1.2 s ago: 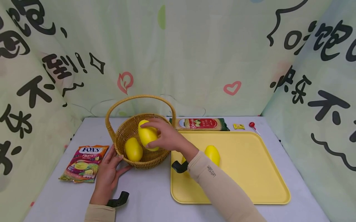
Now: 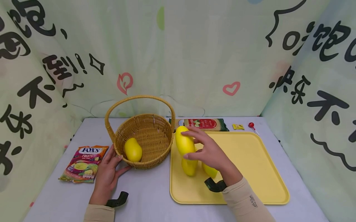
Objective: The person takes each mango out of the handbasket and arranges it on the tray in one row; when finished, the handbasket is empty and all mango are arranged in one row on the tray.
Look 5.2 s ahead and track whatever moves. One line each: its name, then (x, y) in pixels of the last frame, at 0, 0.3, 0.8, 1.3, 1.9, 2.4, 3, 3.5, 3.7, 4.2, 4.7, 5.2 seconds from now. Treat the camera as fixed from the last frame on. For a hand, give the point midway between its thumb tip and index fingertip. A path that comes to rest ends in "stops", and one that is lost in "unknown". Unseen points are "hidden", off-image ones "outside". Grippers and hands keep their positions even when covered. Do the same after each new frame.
yellow mango: (185, 142) (196, 145) (214, 147) (225, 149) (230, 151) (231, 154) (229, 158) stops
right hand: (186, 143) (197, 146) (216, 147) (227, 149) (231, 149) (230, 151) (227, 155) (226, 157) (226, 157) (225, 157) (226, 149) (174, 140)

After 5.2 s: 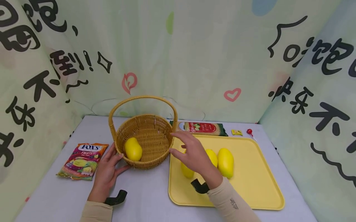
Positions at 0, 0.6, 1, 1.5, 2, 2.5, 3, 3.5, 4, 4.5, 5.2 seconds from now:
yellow mango: (133, 150) (133, 150) (133, 149) (133, 150) (137, 150) (145, 148) (149, 144) (157, 145) (169, 146) (181, 150) (202, 156)
right hand: (175, 141) (138, 140) (131, 146) (132, 149) (136, 149) (144, 144) (151, 141) (158, 142) (170, 144) (182, 148) (203, 153)

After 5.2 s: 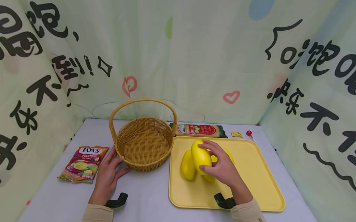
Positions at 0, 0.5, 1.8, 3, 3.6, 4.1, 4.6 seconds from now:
yellow mango: (201, 157) (219, 152) (247, 157) (243, 165) stops
right hand: (203, 154) (220, 149) (246, 152) (240, 162) (242, 162) stops

